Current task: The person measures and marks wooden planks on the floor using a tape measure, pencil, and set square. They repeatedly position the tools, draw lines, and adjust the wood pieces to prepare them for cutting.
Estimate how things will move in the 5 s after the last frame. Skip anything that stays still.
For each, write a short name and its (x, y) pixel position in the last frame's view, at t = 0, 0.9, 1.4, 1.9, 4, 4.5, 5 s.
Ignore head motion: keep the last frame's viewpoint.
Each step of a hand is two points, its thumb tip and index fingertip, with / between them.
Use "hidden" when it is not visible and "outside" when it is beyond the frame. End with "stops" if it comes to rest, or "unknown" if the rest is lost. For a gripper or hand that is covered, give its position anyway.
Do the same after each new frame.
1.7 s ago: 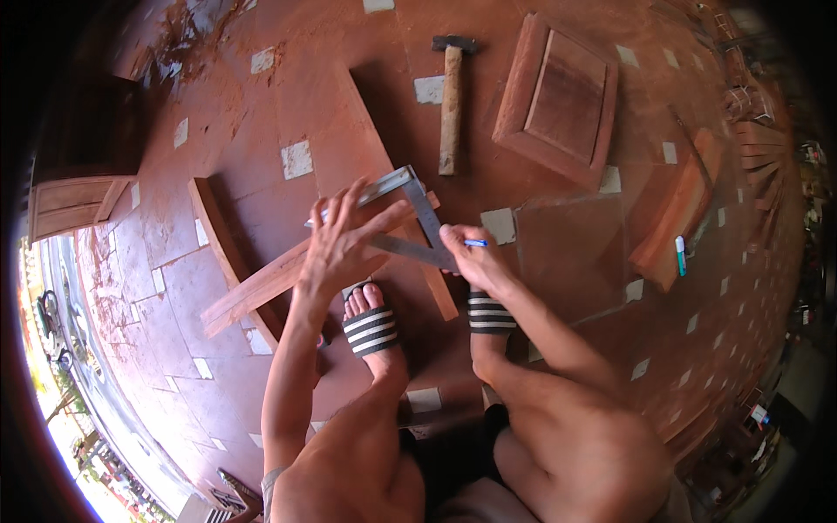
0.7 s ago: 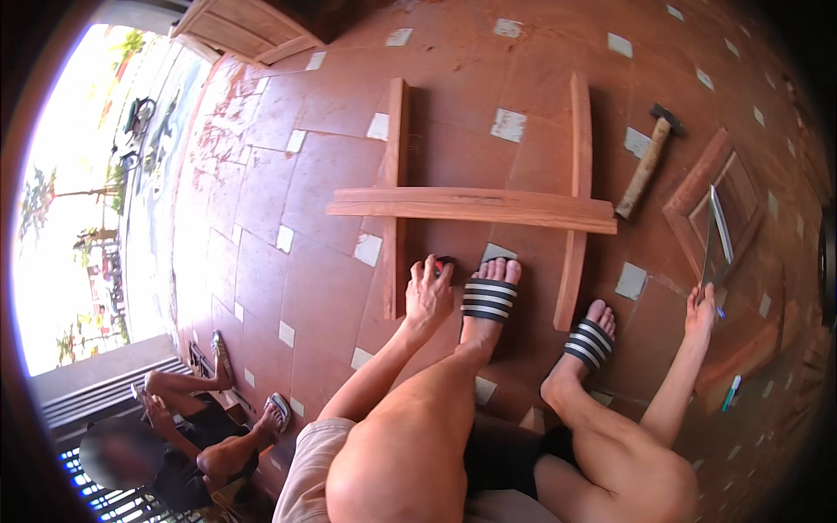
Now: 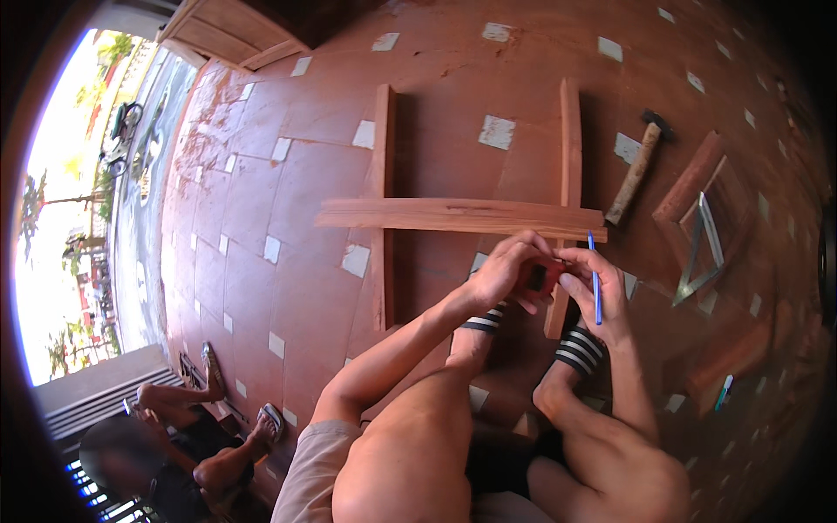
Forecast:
red tape measure: (540, 275) (429, 210) (411, 208) (409, 207) hidden (407, 205) (449, 152)
blue pen: (595, 278) (651, 241) (676, 245) (644, 224) (622, 225) (662, 245) (689, 314)
left hand: (536, 247)/(547, 248) (424, 211)/(423, 203) stops
right hand: (562, 276)/(562, 254) (635, 219)/(641, 214) (682, 216)/(660, 209) (612, 218)/(611, 209) (593, 221)/(595, 216) (638, 223)/(635, 215) (687, 288)/(680, 292)

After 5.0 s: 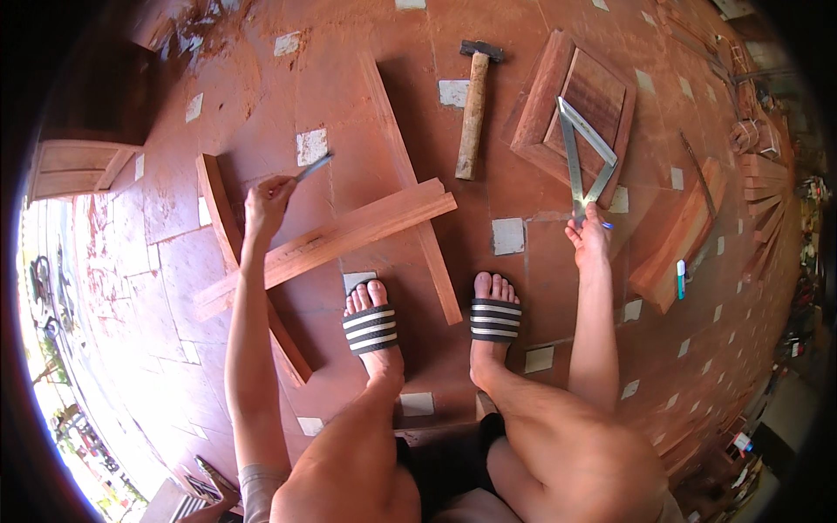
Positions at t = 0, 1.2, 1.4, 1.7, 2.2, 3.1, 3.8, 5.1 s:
metal triangular set square: (585, 158) (396, 224) (396, 224) (395, 224) (399, 226) (403, 227) (334, 144) (291, 149)
red tape measure: (272, 194) (294, 208) (294, 208) (294, 208) (294, 208) (294, 208) (294, 208) (276, 193)
blue pen: (603, 224) (468, 278) (467, 278) (467, 279) (496, 220) (466, 197) (541, 213) (596, 195)
left hand: (290, 182)/(289, 181) (370, 200)/(372, 182) (371, 200)/(372, 182) (371, 201)/(371, 181) (371, 202)/(371, 180) (375, 202)/(376, 179) (301, 154)/(301, 153) (298, 188)/(289, 190)
right hand: (588, 200)/(583, 206) (433, 258)/(431, 265) (433, 258)/(431, 265) (434, 256)/(434, 269) (470, 198)/(458, 188) (439, 194)/(438, 188) (514, 202)/(509, 194) (560, 182)/(551, 168)

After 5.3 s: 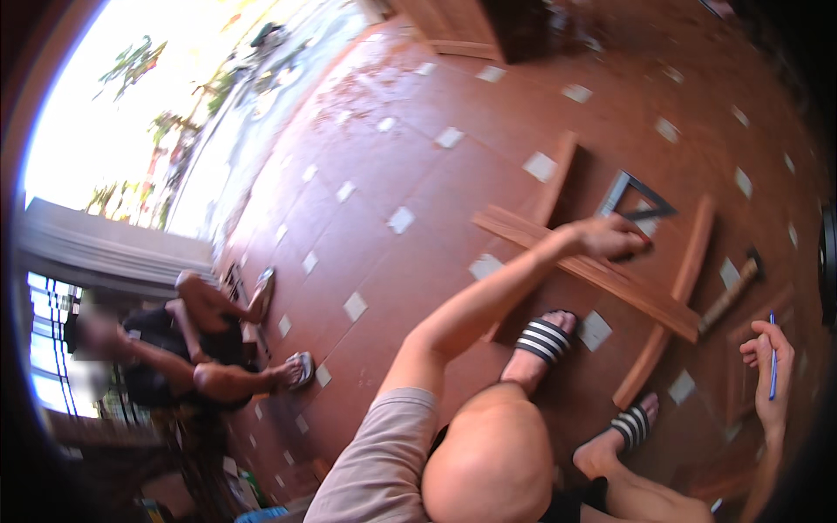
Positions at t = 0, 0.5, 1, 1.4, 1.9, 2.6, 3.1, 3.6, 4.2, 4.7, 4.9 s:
red tape measure: (634, 243) (616, 254) (481, 189) (515, 199) (528, 204) (539, 209) (538, 209) (493, 197) (478, 200) stops
blue pen: (773, 357) (683, 276) (739, 352) (729, 340) (712, 333) (709, 337) (709, 335) (719, 338) (726, 307) (539, 232) (531, 230)
left hand: (644, 245)/(645, 244) (632, 273)/(612, 260) (474, 203)/(477, 203) (466, 205)/(464, 207) (457, 201)/(456, 201) (454, 200)/(452, 203) (451, 199)/(449, 202) (476, 210)/(476, 207) (486, 214)/(486, 212) stops
right hand: (767, 338)/(757, 329) (659, 274)/(662, 270) (725, 345)/(726, 346) (712, 333)/(714, 336) (697, 324)/(699, 329) (694, 325)/(697, 329) (695, 326)/(698, 328) (703, 331)/(708, 333) (714, 292)/(713, 285) (514, 222)/(514, 223) (509, 220)/(510, 221)

